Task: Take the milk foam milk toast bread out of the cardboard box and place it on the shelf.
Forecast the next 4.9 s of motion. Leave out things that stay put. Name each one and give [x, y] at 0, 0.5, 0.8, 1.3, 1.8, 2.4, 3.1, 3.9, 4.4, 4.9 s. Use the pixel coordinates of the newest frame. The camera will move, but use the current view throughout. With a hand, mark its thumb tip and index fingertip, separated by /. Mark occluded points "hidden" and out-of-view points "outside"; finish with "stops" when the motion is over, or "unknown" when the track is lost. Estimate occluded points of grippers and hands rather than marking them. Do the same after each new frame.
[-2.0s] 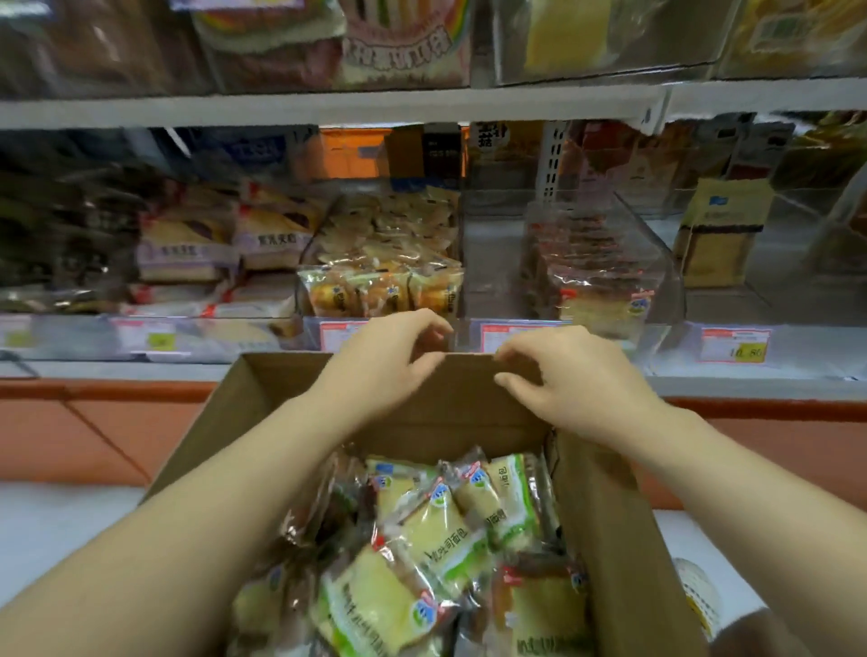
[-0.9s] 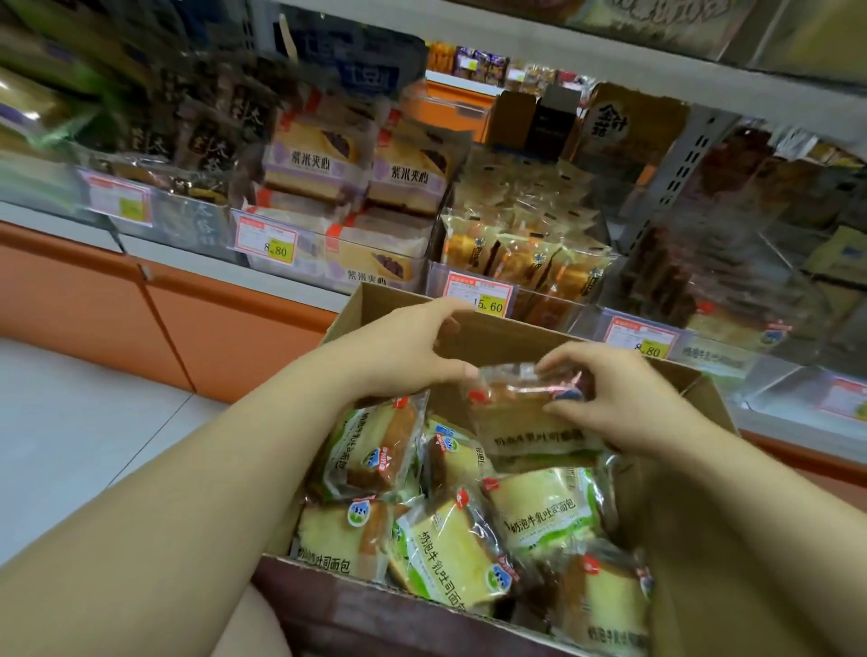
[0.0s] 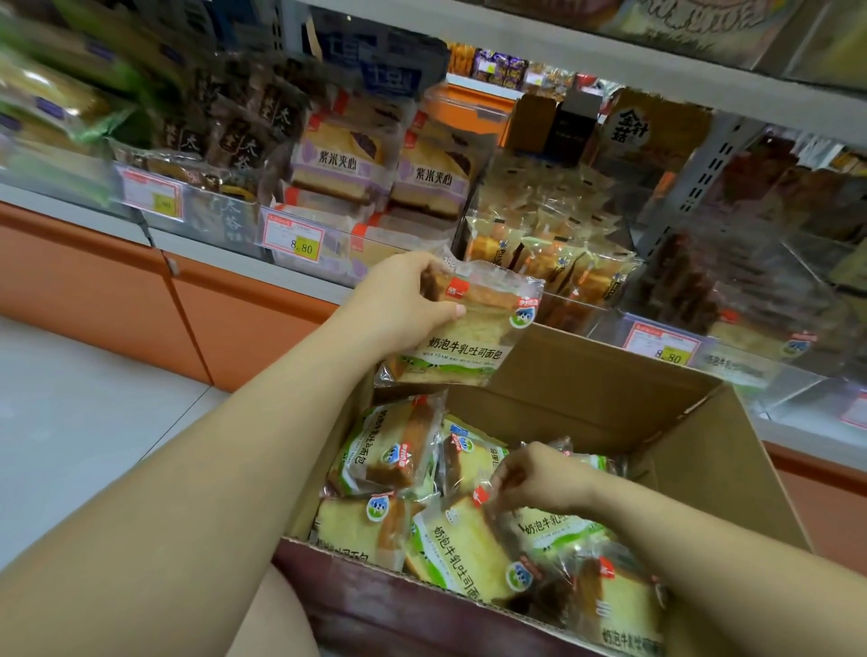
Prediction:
milk toast bread packet: [467, 325] [480, 297] [487, 332] [505, 330] [717, 240] [819, 206] [731, 194] [672, 189] stops
milk toast bread packet: [467, 549] [631, 376] [607, 345] [558, 396] [749, 308] [854, 230] [727, 219] [654, 241] [648, 259] [648, 259]
left hand: [466, 301]/[449, 271] [468, 269]/[452, 261] [511, 273]/[491, 288] [542, 289]/[534, 300] [704, 300]/[729, 121] [765, 244]/outside [682, 217]/[720, 141] [645, 206]/[659, 156] [633, 168]/[635, 166] [657, 145]/[662, 154]
right hand: [491, 506]/[491, 497] [665, 325]/[660, 334] [660, 282]/[667, 288] [556, 310]/[569, 312] [740, 248]/[779, 231] [778, 241]/[830, 158] [721, 216]/[752, 169] [665, 215]/[662, 175] [686, 182]/[688, 164] [692, 181]/[696, 166]

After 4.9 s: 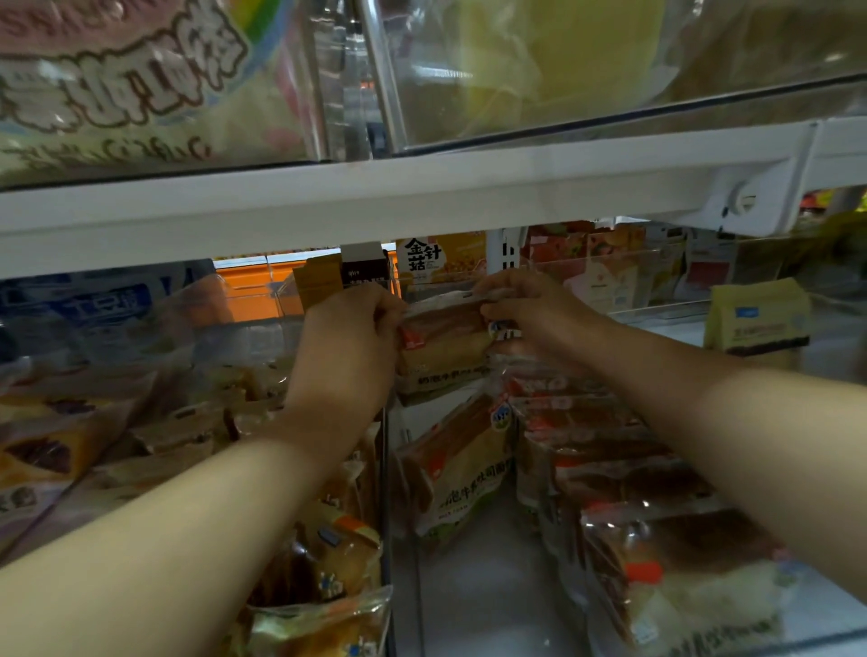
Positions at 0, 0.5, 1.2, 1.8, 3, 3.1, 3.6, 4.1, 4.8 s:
milk toast bread packet: [444, 345] [445, 367] [440, 354] [452, 374] hidden hidden hidden hidden hidden
milk toast bread packet: [458, 463] [458, 463] [458, 463] [458, 463] [450, 437] [451, 436] [450, 436] [461, 442] [461, 442]
left hand: [385, 293]/[405, 299] [385, 330]/[395, 335] [353, 315]/[379, 320] [416, 369]/[434, 339] [387, 376]/[406, 375] [388, 376]/[406, 374] [386, 376]/[408, 376] [320, 457]/[366, 412] unknown
right hand: [476, 309]/[467, 291] [441, 332]/[470, 328] [486, 403]/[478, 366] [465, 381]/[455, 331] [464, 432]/[406, 404] [455, 420]/[396, 395] [468, 436]/[414, 421] [461, 537]/[412, 514] outside

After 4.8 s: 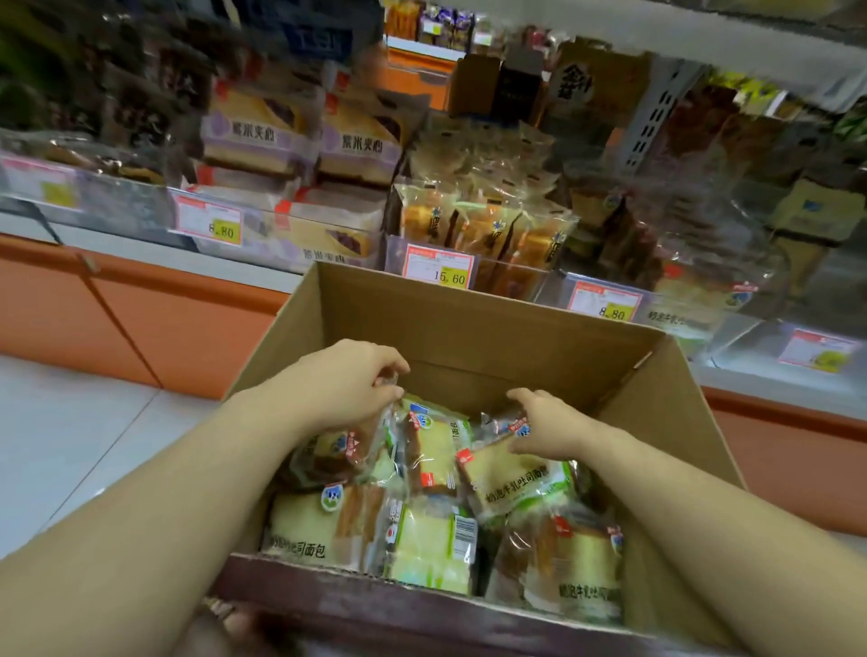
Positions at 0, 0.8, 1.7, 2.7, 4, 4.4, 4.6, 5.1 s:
milk toast bread packet: [515, 474] [478, 383] [438, 379] [684, 185] [604, 191] hidden hidden hidden
milk toast bread packet: [576, 566] [576, 566] [531, 402] [723, 210] [601, 221] [585, 245] [581, 243] [576, 237]
left hand: [404, 385]/[412, 365] [469, 369]/[470, 326] [492, 341]/[479, 321] [647, 243]/[738, 70] [595, 200]/[579, 166] [573, 190]/[565, 176] stops
right hand: [504, 447]/[506, 389] [529, 449]/[528, 381] [514, 377]/[511, 342] [705, 216]/[715, 177] [597, 188]/[592, 158] [576, 234]/[578, 170] [567, 229]/[564, 180] [588, 248]/[575, 251]

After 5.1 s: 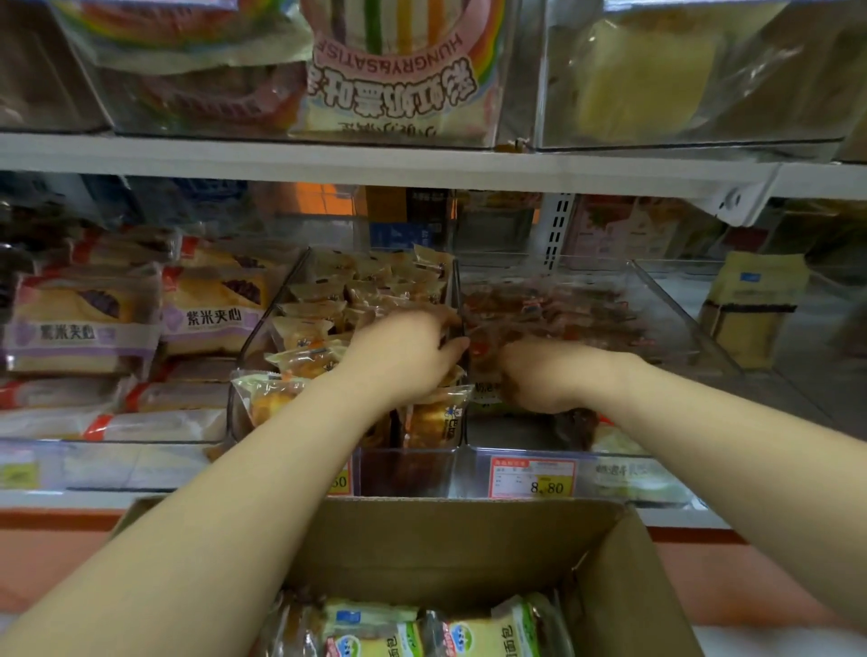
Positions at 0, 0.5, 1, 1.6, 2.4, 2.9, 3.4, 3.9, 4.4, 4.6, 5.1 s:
milk toast bread packet: [493, 373] [504, 395] [504, 395] [504, 395] [504, 395] [504, 395] [504, 395] hidden hidden hidden hidden
milk toast bread packet: outside outside outside outside [452, 625] [578, 330] [534, 340] [509, 387] [521, 406] stops
left hand: [469, 334]/[456, 311] [422, 361]/[432, 329] [170, 632]/[197, 560] [113, 642]/[152, 560] outside/[400, 554] [457, 374]/[455, 320] [459, 368]/[471, 360] [456, 369]/[470, 362] [336, 561]/[356, 518] outside/[290, 608] outside/[300, 629]
right hand: [510, 386]/[498, 386] [483, 398]/[458, 368] outside/[280, 648] outside outside/[405, 585] [640, 340]/[639, 279] [574, 320]/[538, 274] [501, 372]/[492, 320] [445, 613]/[441, 579] outside outside

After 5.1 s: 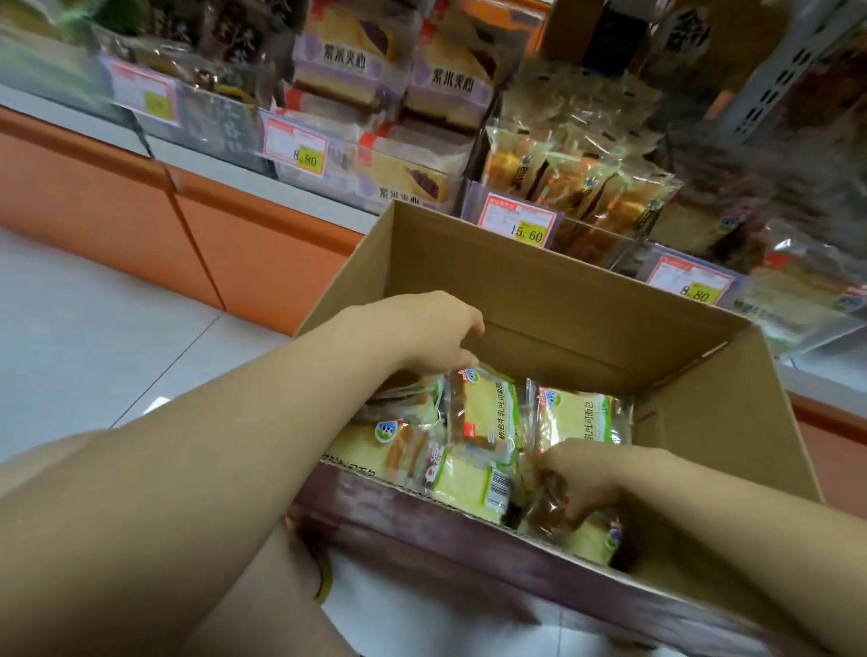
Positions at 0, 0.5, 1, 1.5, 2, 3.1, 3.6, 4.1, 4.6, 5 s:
milk toast bread packet: [576, 522] [606, 424] [843, 195] [755, 205] [693, 235] [704, 232] [704, 232] hidden hidden hidden
milk toast bread packet: [580, 420] [580, 420] [580, 420] [580, 420] [580, 420] [568, 452] [590, 395] [825, 218] [739, 203] [711, 244]
left hand: [480, 355]/[485, 322] [577, 413]/[588, 341] [732, 225]/[765, 135] [638, 238]/[672, 184] [626, 245]/[653, 204] [509, 338]/[523, 311] [565, 348]/[573, 307] [755, 216]/[843, 130] [743, 169]/[787, 125] [695, 211]/[733, 195]
right hand: [563, 524]/[539, 485] [617, 411]/[605, 370] outside [826, 191]/[807, 139] [701, 231]/[714, 189] [570, 441]/[589, 405] [606, 382]/[606, 347] [858, 248]/outside [826, 286]/outside [835, 275]/[834, 249]

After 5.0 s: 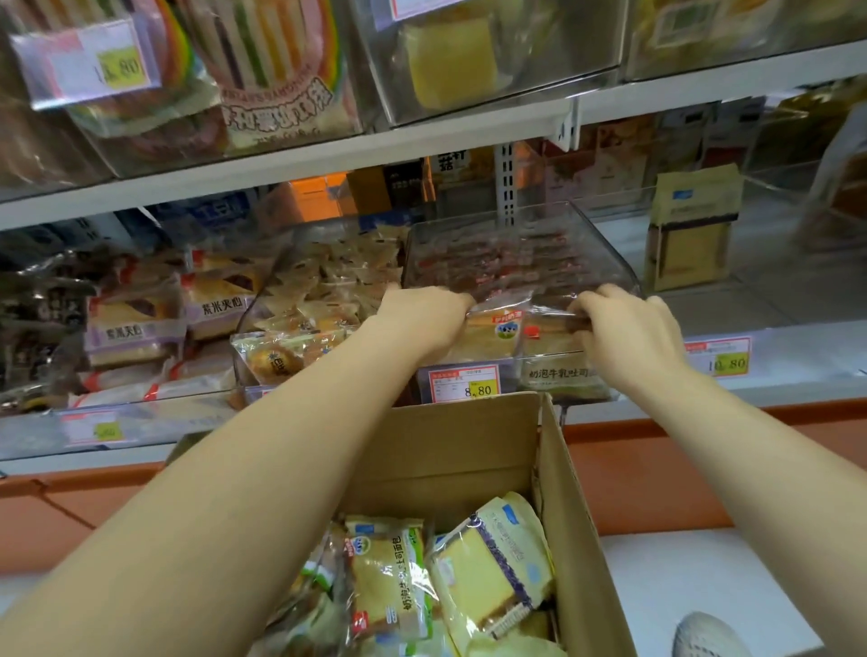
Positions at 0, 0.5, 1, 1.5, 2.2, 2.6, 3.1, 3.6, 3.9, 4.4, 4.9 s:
milk toast bread packet: [386, 578] [386, 578] [386, 578] [386, 578] [386, 578] [386, 578] [371, 583] [311, 494] [229, 392] [159, 417] [148, 436]
left hand: [437, 324]/[469, 292] [492, 364]/[490, 296] [515, 396]/[490, 313] [516, 374]/[488, 299] [287, 495]/[296, 453] [230, 499]/[248, 457] [251, 498]/[267, 458] [224, 463]/[227, 409] [145, 420]/[130, 398] [121, 430]/[116, 419] [119, 428]/[100, 412]
right hand: [580, 320]/[571, 296] [586, 326]/[566, 302] [526, 370]/[512, 323] [516, 369]/[519, 309] [378, 512]/[377, 477] [391, 574]/[411, 520] [391, 573]/[406, 564] [330, 481]/[337, 452] [240, 406]/[265, 370] [185, 478]/[222, 439] [262, 564]/[308, 545]

